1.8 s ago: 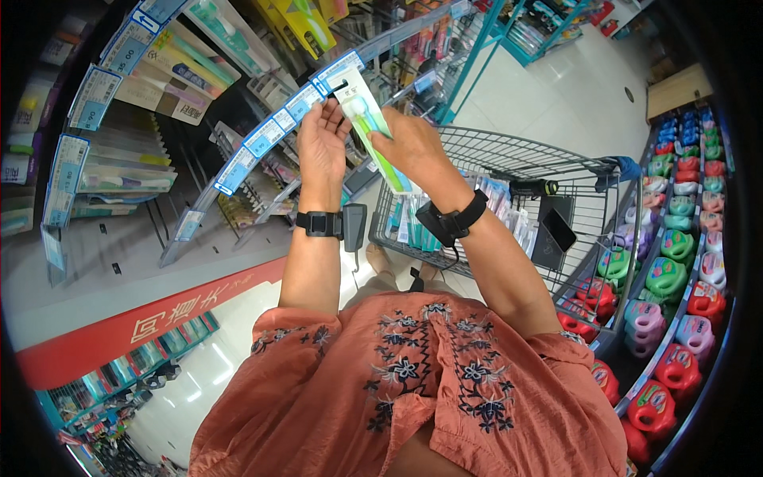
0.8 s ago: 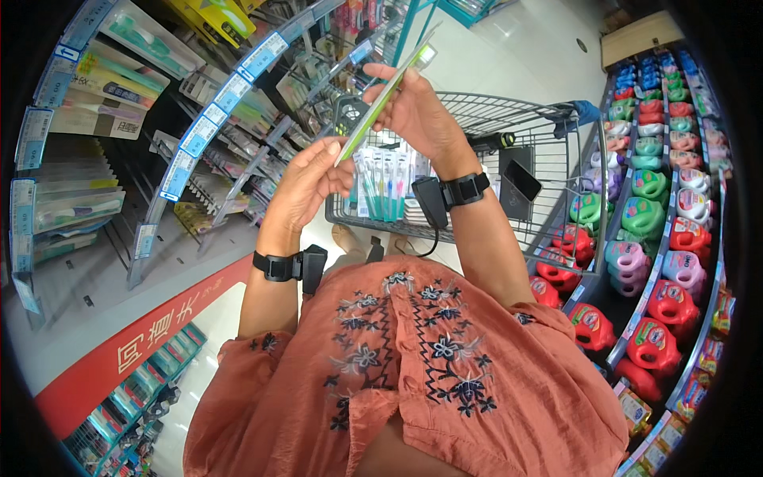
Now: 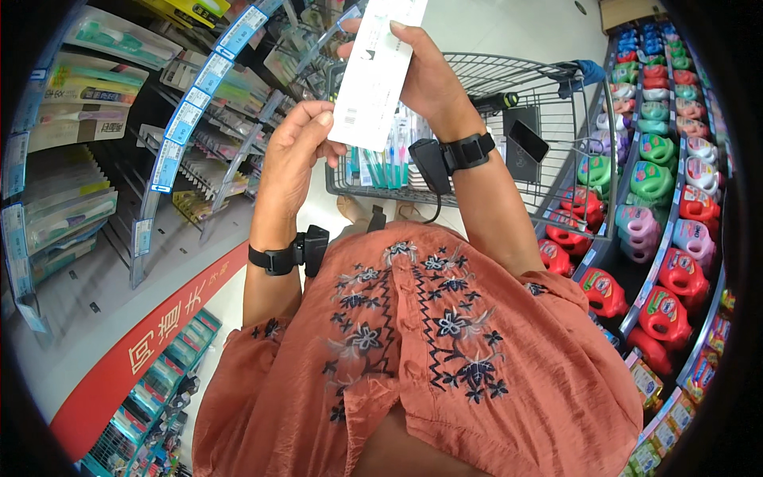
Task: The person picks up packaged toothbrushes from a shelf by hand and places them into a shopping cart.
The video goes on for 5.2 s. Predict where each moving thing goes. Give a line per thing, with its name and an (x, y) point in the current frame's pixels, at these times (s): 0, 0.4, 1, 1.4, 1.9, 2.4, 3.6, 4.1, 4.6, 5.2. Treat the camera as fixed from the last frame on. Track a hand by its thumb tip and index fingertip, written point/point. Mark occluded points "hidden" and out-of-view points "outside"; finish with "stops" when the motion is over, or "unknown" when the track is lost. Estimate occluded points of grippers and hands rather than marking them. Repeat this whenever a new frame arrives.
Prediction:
green and blue toothbrush twin pack: (377, 69) (382, 82) (394, 82) (391, 82) (398, 86) (406, 91) (325, 113) (305, 116) (275, 99) (261, 103)
left hand: (327, 114)/(339, 113) (362, 128)/(369, 132) (398, 138)/(396, 141) (396, 143)/(395, 145) (396, 142)/(396, 140) (407, 148)/(393, 124) (228, 90)/(207, 85) (231, 86)/(203, 79) (233, 89)/(203, 79) (251, 92)/(242, 82)
right hand: (399, 23)/(347, 26) (398, 10)/(329, 34) (418, 18)/(337, 51) (416, 15)/(333, 49) (427, 27)/(358, 50) (401, 87)/(389, 104) (328, 114)/(333, 118) (311, 117)/(315, 120) (280, 104)/(286, 85) (265, 108)/(270, 67)

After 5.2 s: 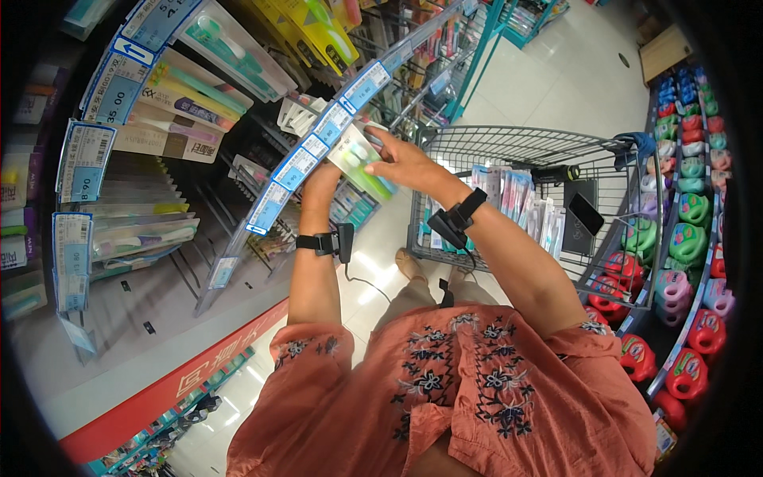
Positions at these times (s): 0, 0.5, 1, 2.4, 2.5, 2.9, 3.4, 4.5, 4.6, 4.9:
green and blue toothbrush twin pack: (360, 161) (359, 160) (353, 162) (403, 188) (399, 199) (431, 209) (484, 214) (468, 204) (468, 204) (451, 210)
bunch of green toothbrush packs: (306, 122) (311, 126) (321, 135) (390, 161) (388, 170) (421, 187) (471, 202) (459, 196) (458, 195) (443, 200)
left hand: (350, 147)/(337, 133) (350, 150)/(346, 139) (347, 155)/(343, 141) (414, 194)/(390, 153) (408, 199)/(399, 170) (421, 194)/(421, 182) (473, 184)/(475, 179) (452, 175)/(458, 183) (449, 175)/(456, 184) (433, 184)/(441, 190)
right hand: (367, 168)/(370, 125) (368, 165)/(369, 112) (369, 168)/(362, 108) (418, 218)/(409, 162) (417, 223)/(415, 171) (435, 227)/(449, 181) (494, 204)/(485, 191) (469, 189)/(466, 189) (465, 190)/(463, 189) (448, 202)/(448, 204)

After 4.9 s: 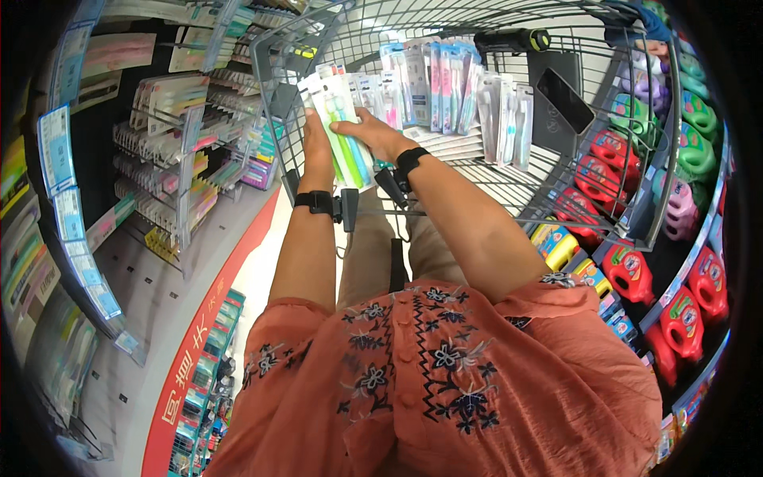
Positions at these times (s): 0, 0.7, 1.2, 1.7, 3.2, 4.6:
green and blue toothbrush twin pack: (342, 134) (335, 131) (337, 131) (354, 125) (333, 99) (333, 99)
bunch of green toothbrush packs: (328, 123) (326, 110) (334, 108) (341, 109) (353, 95) (353, 95)
left hand: (306, 108)/(329, 105) (301, 116)/(324, 115) (308, 113)/(321, 121) (343, 125)/(337, 130) (327, 143)/(311, 139) (269, 128)/(269, 121)
right hand: (334, 126)/(347, 115) (324, 134)/(343, 119) (327, 130)/(345, 117) (349, 127)/(356, 124) (353, 190)/(368, 185) (414, 167)/(404, 156)

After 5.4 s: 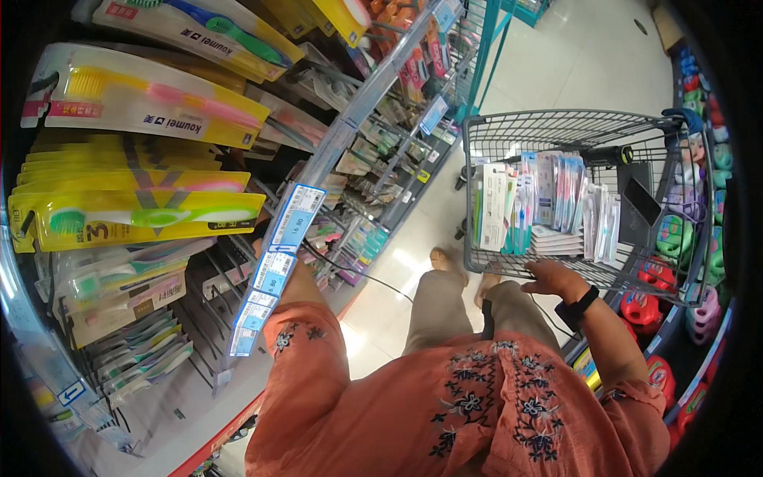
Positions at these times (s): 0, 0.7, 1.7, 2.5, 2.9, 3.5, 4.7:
black toothbrush pack: hidden hidden hidden (333, 219) (346, 217) hidden (352, 222)
left hand: (259, 191)/(262, 190) (252, 185)/(254, 185) (293, 185)/(289, 188) (309, 215)/(276, 202) (320, 200)/(307, 187) (320, 189)/(307, 183) (320, 230)/(322, 225)
right hand: (524, 290)/(531, 271) (522, 280)/(527, 260) (306, 172)/(304, 139) (312, 179)/(313, 170) (324, 180)/(325, 170) (326, 212)/(327, 177) (342, 208)/(348, 210)

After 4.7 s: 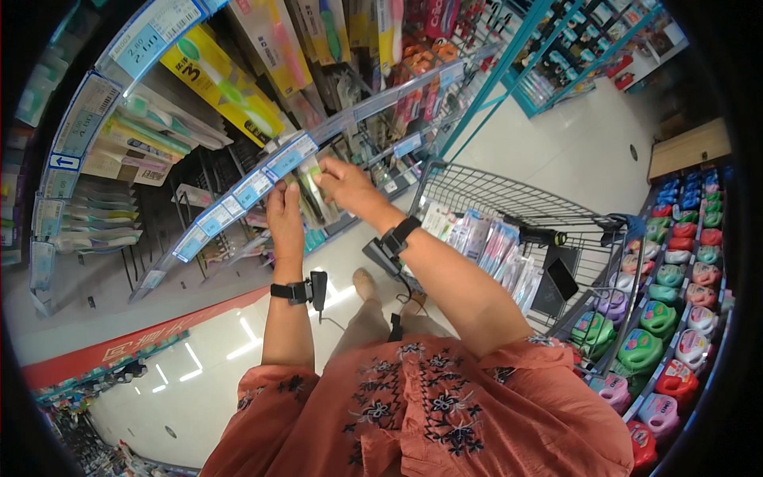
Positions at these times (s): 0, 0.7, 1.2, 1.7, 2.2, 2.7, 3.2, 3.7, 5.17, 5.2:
black toothbrush pack: (317, 191) (362, 225) (376, 218) (395, 214) (397, 220) (394, 220) (407, 225) (397, 224) (399, 193) (416, 196)
left hand: (291, 186)/(293, 184) (350, 229)/(352, 230) (355, 229)/(362, 230) (374, 231)/(373, 215) (376, 227)/(406, 221) (361, 224)/(409, 214) (375, 223)/(425, 216) (415, 252)/(423, 235) (402, 249)/(401, 231) (406, 250)/(404, 233)
right hand: (316, 176)/(318, 181) (373, 208)/(371, 215) (393, 218)/(383, 224) (412, 211)/(401, 214) (425, 216)/(415, 218) (434, 213)/(422, 215) (432, 215)/(419, 214) (413, 212)/(404, 201) (420, 240)/(416, 205) (419, 242)/(414, 206)

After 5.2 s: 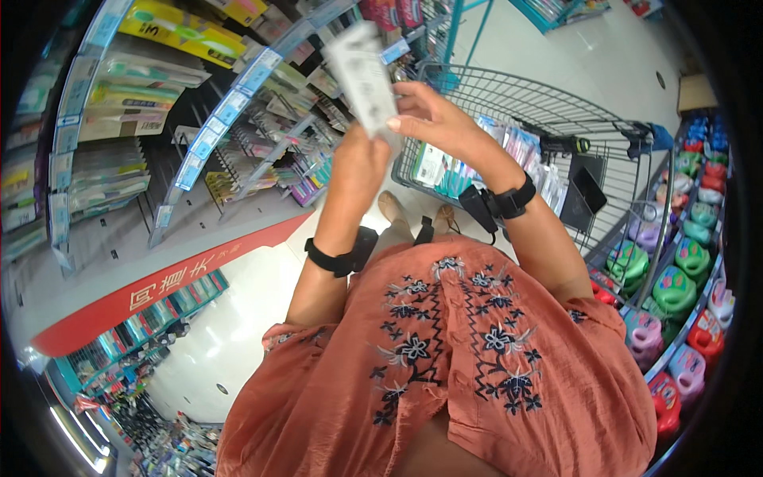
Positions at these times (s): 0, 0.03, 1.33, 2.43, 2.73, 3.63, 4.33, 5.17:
black toothbrush pack: (365, 83) (384, 84) (417, 118) (421, 122) (420, 122) (394, 116) (398, 128) (374, 138)
bunch of black toothbrush packs: hidden hidden hidden hidden hidden (299, 100) (362, 132) (366, 122)
left hand: (378, 137)/(376, 122) (383, 139)/(381, 124) (268, 82)/(280, 77) (279, 83)/(261, 74) (278, 79)/(252, 76) (303, 88)/(294, 82) (369, 100)/(380, 97) (358, 106)/(380, 115)
right hand: (390, 123)/(389, 96) (389, 125)/(388, 97) (400, 121)/(394, 113) (407, 123)/(399, 119) (408, 120)/(401, 119) (377, 115)/(372, 116) (390, 105)/(384, 118) (370, 125)/(398, 114)

